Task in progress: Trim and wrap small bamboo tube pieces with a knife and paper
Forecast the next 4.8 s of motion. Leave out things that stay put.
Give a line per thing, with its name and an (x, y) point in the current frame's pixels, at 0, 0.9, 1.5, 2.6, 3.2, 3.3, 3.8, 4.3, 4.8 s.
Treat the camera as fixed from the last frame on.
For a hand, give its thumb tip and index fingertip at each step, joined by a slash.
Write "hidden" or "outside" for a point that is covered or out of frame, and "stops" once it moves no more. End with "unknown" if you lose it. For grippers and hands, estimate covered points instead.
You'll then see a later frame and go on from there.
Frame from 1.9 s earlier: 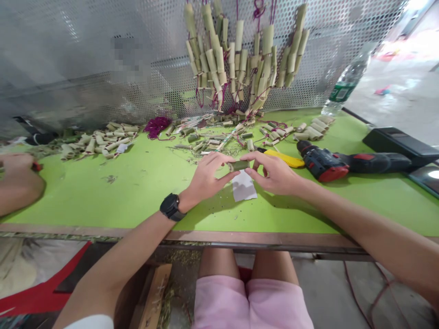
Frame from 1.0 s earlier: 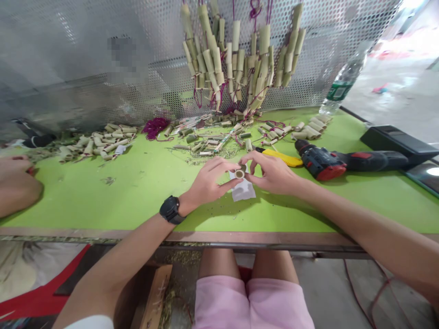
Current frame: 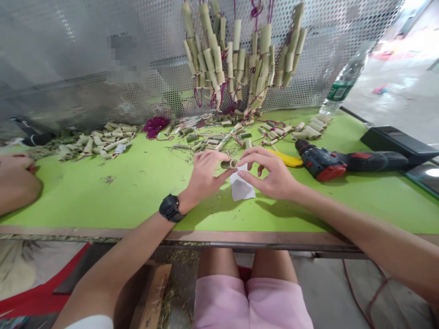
short green bamboo tube: (229, 164) (232, 162) (234, 161) (243, 166) (249, 174) (249, 176) (250, 169) (247, 172) (243, 183)
left hand: (237, 168)/(231, 162) (239, 169)/(232, 158) (236, 167)/(235, 157) (239, 169)/(239, 159) (243, 191)/(237, 174) stops
right hand: (239, 173)/(238, 169) (241, 159)/(246, 167) (247, 155)/(254, 162) (240, 169)/(237, 166) (242, 178)/(239, 176) (243, 179)/(240, 177) (245, 172)/(243, 170) (242, 176)/(240, 173) (240, 184)/(238, 183)

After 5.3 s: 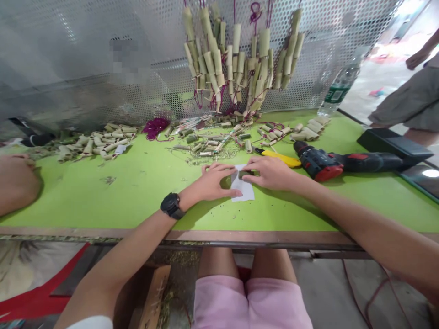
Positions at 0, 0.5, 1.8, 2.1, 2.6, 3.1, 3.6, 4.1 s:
short green bamboo tube: (248, 174) (248, 174) (243, 183) (243, 184) (245, 179) (250, 170) (246, 180) (241, 184)

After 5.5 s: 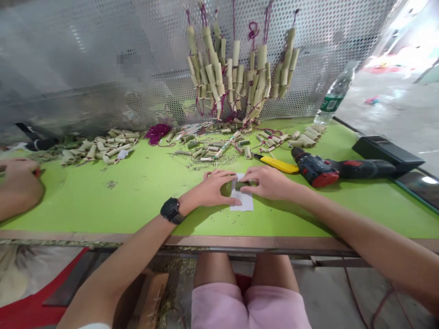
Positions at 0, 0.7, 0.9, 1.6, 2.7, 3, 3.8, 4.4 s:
short green bamboo tube: (244, 185) (247, 179) (242, 186) (244, 184) (248, 177) (247, 180) (249, 177) (242, 190)
right hand: (241, 188)/(238, 184) (242, 186)/(241, 182) (241, 190)/(237, 186) (242, 188)/(241, 184) (242, 185)/(244, 183) (243, 185)/(245, 184) (243, 184)/(248, 183) (240, 191)/(241, 186)

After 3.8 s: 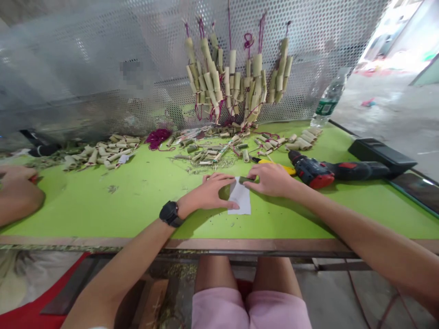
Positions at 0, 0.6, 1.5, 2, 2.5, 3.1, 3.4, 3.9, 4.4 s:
short green bamboo tube: (248, 180) (241, 193) (244, 184) (241, 190) (240, 191) (238, 196) (244, 188) (239, 196) (243, 188)
left hand: (240, 210)/(237, 181) (240, 211)/(238, 182) (240, 209)/(237, 183) (238, 208)/(236, 183) (237, 206)/(237, 185) (237, 207)/(237, 186) (238, 208)/(239, 185) (238, 208)/(239, 186) (237, 196)/(239, 181)
right hand: (241, 187)/(247, 186) (239, 194)/(239, 189) (240, 191)/(242, 187) (239, 193)/(240, 188) (238, 195)/(239, 190) (238, 198)/(239, 191) (239, 195)/(240, 188) (238, 198)/(238, 192) (238, 191)/(240, 190)

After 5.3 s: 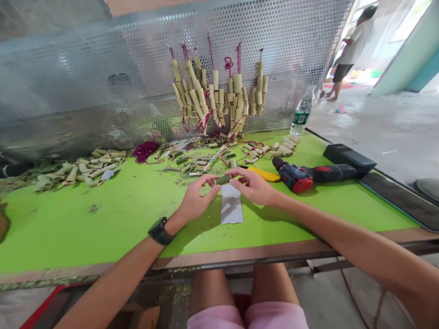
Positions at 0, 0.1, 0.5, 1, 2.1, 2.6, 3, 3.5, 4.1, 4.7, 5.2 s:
short green bamboo tube: (222, 180) (223, 180) (225, 182) (224, 185) (232, 201) (237, 188) (238, 189) (230, 202) (232, 199) (237, 188) (232, 201)
left hand: (219, 185)/(218, 179) (220, 185)/(218, 179) (221, 186)/(218, 180) (223, 187)/(219, 181) (231, 210)/(225, 196) (231, 212)/(225, 197) (231, 214)/(225, 197) (230, 216)/(225, 198) (231, 217)/(227, 184) stops
right hand: (229, 181)/(222, 177) (229, 183)/(223, 176) (228, 188)/(225, 179) (227, 187)/(226, 181) (229, 202)/(227, 199) (230, 195)/(231, 193) (232, 194)/(233, 192) (229, 201)/(227, 198) (229, 198)/(228, 194) (231, 195)/(232, 191) (230, 200)/(229, 197)

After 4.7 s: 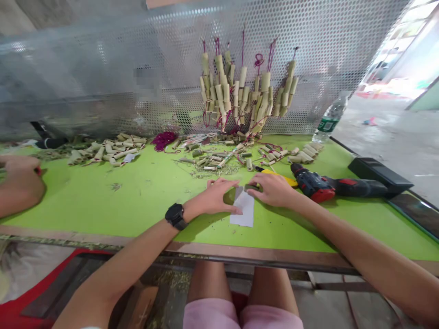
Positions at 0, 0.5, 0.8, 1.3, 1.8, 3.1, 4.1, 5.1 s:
short green bamboo tube: (252, 187) (246, 200) (245, 200) (251, 189) (248, 191) (249, 194) (251, 183) (242, 179)
left hand: (244, 214)/(242, 184) (243, 214)/(242, 185) (243, 214)/(241, 186) (243, 213)/(240, 185) (242, 212)/(239, 184) (242, 213)/(239, 188) (243, 205)/(241, 180) (238, 180)/(235, 178)
right hand: (245, 193)/(246, 191) (243, 198)/(242, 196) (244, 198)/(243, 195) (245, 195)/(245, 193) (245, 194)/(245, 192) (245, 197)/(246, 195) (244, 181)/(247, 190) (245, 183)/(240, 178)

